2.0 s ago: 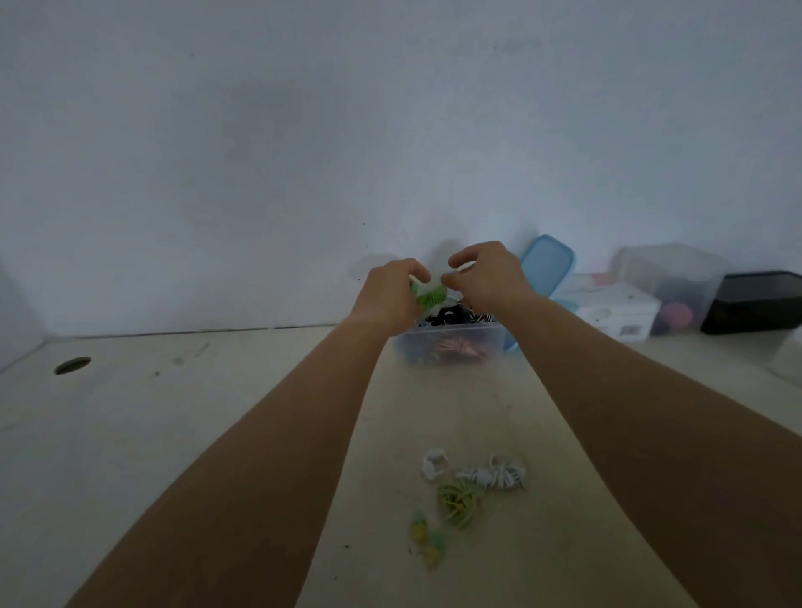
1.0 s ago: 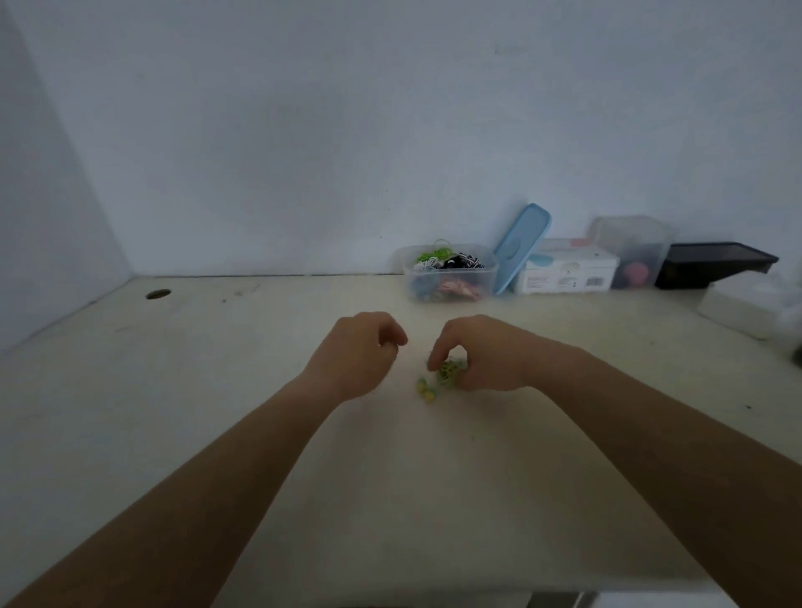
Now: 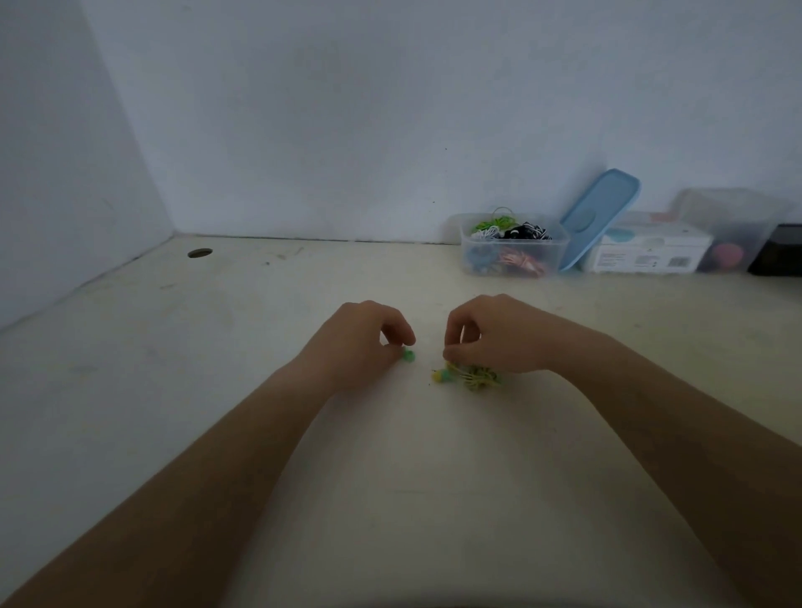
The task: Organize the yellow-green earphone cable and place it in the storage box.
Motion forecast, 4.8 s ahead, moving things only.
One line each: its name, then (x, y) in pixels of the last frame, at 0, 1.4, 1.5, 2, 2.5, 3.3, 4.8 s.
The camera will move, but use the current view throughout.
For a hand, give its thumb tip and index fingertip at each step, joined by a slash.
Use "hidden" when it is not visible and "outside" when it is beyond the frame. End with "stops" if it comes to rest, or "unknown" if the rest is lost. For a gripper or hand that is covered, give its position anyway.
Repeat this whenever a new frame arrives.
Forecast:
small green ear tip: hidden hidden (415, 328) (421, 330) (427, 332) (432, 331) (433, 323)
left hand: (399, 344)/(413, 341) (416, 335)/(419, 326) (413, 335)/(419, 319) (413, 342)/(422, 323) (419, 342)/(425, 324) (426, 336)/(434, 325) (426, 328)/(434, 317)
right hand: (442, 353)/(448, 352) (450, 344)/(437, 333) (458, 341)/(437, 333) (440, 337)/(438, 325) (441, 330)/(435, 326) (450, 328)/(436, 324) (445, 319)/(439, 315)

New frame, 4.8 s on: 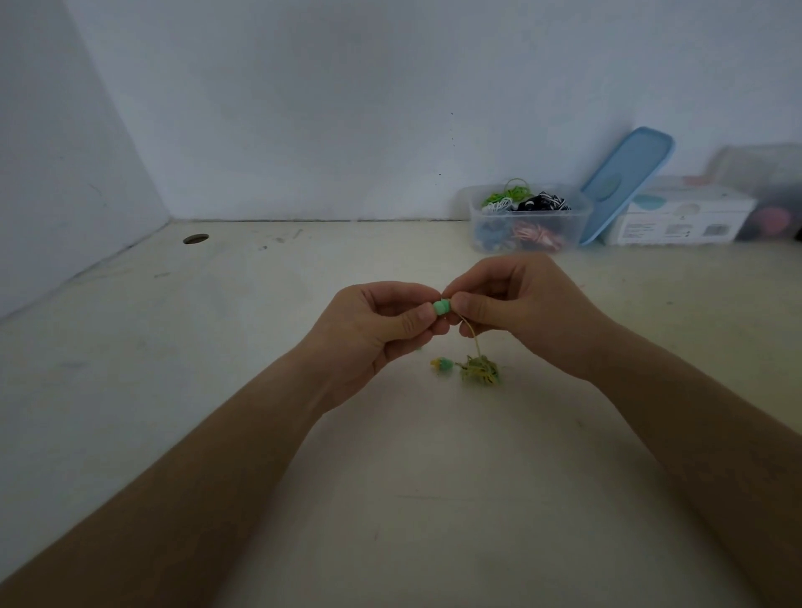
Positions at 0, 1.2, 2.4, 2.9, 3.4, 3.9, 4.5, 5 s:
yellow-green earphones: (477, 367) (471, 371) (465, 373) (465, 373) (466, 373) (472, 370) (479, 368) (489, 378)
small green ear tip: (440, 307) (438, 309) (442, 303) (444, 302) (440, 303) (454, 301) (475, 342) hidden
left hand: (432, 313)/(441, 300) (433, 314)/(439, 300) (435, 309)/(436, 297) (436, 305)/(441, 296) (431, 309)/(441, 297) (412, 291)/(417, 293) (414, 340)/(423, 336) (418, 311)/(427, 308)
right hand: (454, 302)/(446, 298) (448, 305)/(445, 301) (456, 302)/(447, 299) (452, 297)/(444, 297) (456, 301)/(444, 297) (466, 294)/(437, 296) (471, 319)/(462, 326) (458, 356)/(451, 342)

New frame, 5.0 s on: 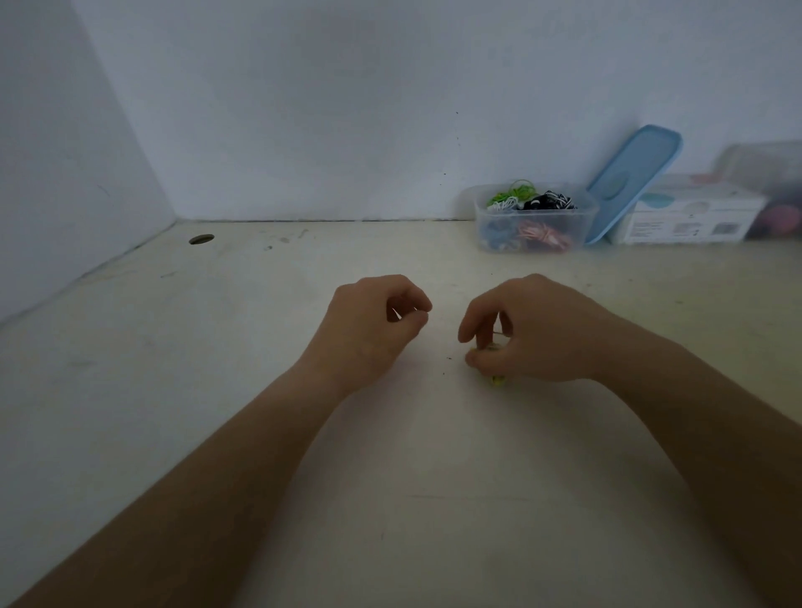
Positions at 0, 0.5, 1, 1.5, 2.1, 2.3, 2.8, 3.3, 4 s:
yellow-green earphones: (496, 377) (491, 344) (495, 352) (476, 356) (474, 353) (470, 353) (468, 355) (470, 354) (462, 352)
small green ear tip: hidden (438, 312) (442, 304) (445, 304) (446, 306) (449, 309) (451, 311) (446, 301) (444, 296)
left hand: (424, 310)/(433, 306) (435, 317)/(439, 303) (433, 313)/(441, 299) (435, 310)/(447, 300) (435, 314)/(447, 301) (439, 317)/(447, 303) (445, 320)/(449, 303) (439, 309)/(447, 294) (435, 305)/(444, 289)
right hand: (465, 355)/(457, 341) (465, 347)/(450, 349) (466, 291)/(454, 294) (462, 285)/(452, 292) (462, 297)/(457, 291) (462, 302)/(454, 293) (461, 307)/(452, 299) (458, 299)/(449, 289) (454, 297)/(446, 288)

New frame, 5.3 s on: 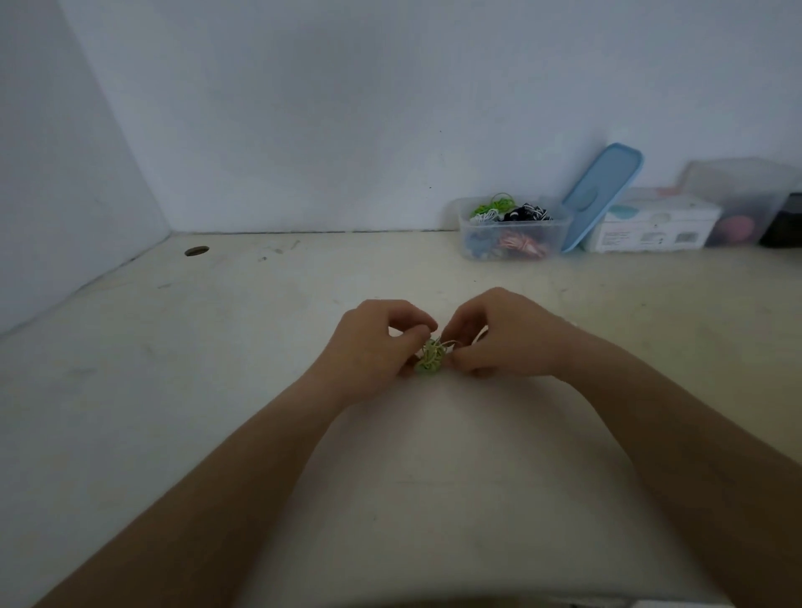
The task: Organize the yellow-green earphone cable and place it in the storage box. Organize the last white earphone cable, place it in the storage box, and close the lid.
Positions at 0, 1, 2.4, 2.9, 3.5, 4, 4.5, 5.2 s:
yellow-green earphones: (432, 356) (522, 176) (544, 206) stops
white earphones: hidden (538, 340) (510, 335) (455, 342) (452, 302) (479, 325) (475, 353) (465, 348)
left hand: (421, 326)/(436, 326) (536, 179)/(511, 172) (498, 329)/(502, 323) (433, 307)/(433, 295) (355, 292)/(361, 286) (383, 345)/(387, 340) (383, 313)/(386, 308) (401, 326)/(404, 313)
right hand: (451, 358)/(446, 347) (529, 185)/(541, 178) (517, 343)/(512, 331) (429, 315)/(428, 303) (423, 270)/(406, 263) (431, 292)/(430, 290) (422, 327)/(418, 321) (418, 316)/(418, 310)

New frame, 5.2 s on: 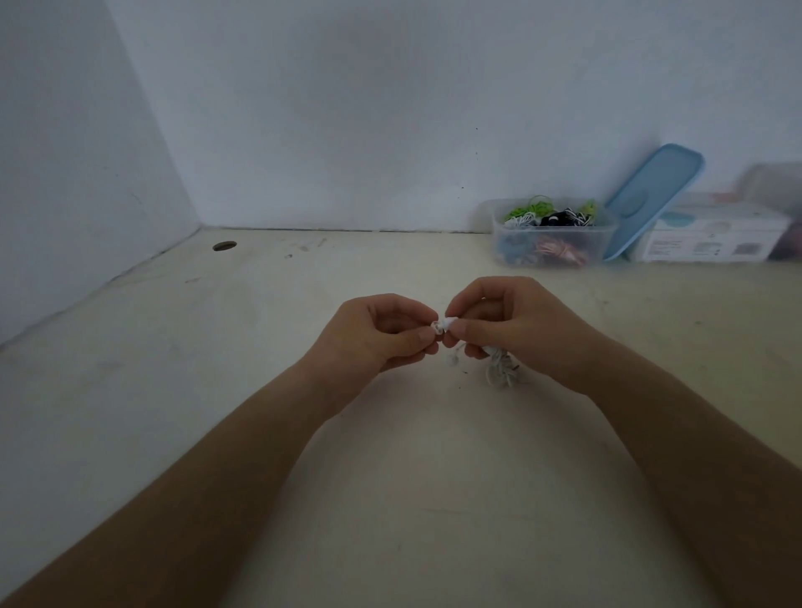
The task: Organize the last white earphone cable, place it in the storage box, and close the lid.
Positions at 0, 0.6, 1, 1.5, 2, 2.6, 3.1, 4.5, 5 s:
white earphones: (497, 362) (501, 361) (499, 364) (498, 364) (486, 350) (484, 361) (500, 365) (494, 353) (491, 352)
left hand: (431, 337)/(434, 323) (434, 335)/(439, 326) (438, 338)/(441, 326) (437, 338)/(441, 326) (443, 324)/(449, 318) (440, 318)/(451, 308) (413, 322)/(420, 313) (440, 311)/(445, 301) (443, 315)/(447, 303)
right hand: (450, 327)/(449, 320) (454, 330)/(448, 321) (459, 333)/(446, 326) (449, 335)/(447, 327) (466, 306)/(454, 300) (475, 314)/(451, 301) (474, 327)/(474, 312) (470, 310)/(462, 298) (470, 312)/(460, 299)

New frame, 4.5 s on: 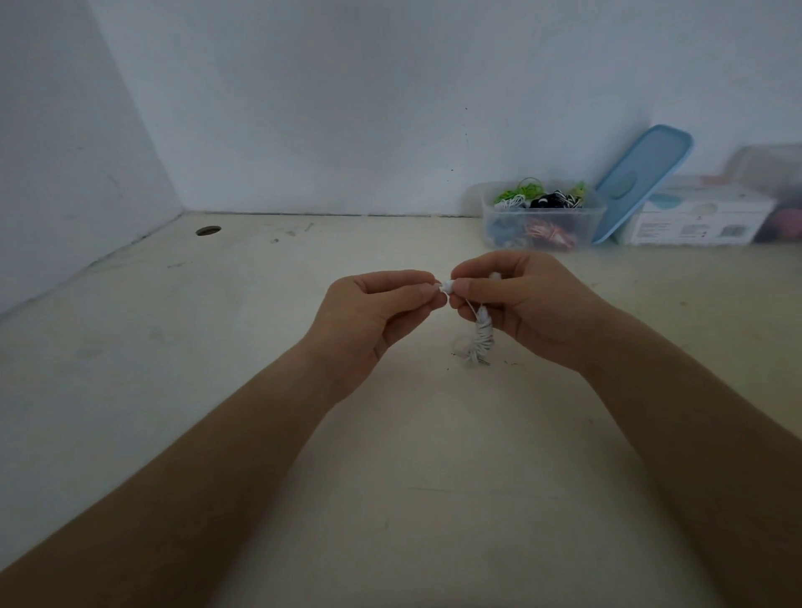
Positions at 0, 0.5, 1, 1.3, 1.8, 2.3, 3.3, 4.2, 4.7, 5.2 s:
white earphones: (482, 333) (479, 332) (484, 334) (485, 339) (484, 341) (485, 342) (464, 304) (555, 169) (540, 193) (540, 193)
left hand: (428, 292)/(433, 282) (431, 296)/(435, 283) (431, 304)/(437, 286) (441, 309)/(442, 291) (438, 308)/(439, 293) (438, 310)/(440, 296) (470, 330)/(455, 294) (536, 183)/(528, 159) (519, 183)/(531, 176) (519, 191)/(529, 192)
right hand: (458, 290)/(450, 279) (458, 292)/(449, 280) (455, 295)/(449, 284) (461, 301)/(448, 290) (455, 306)/(448, 295) (455, 306)/(448, 297) (468, 277)/(459, 262) (586, 152)/(579, 154) (588, 171)/(559, 167) (564, 199)/(568, 217)

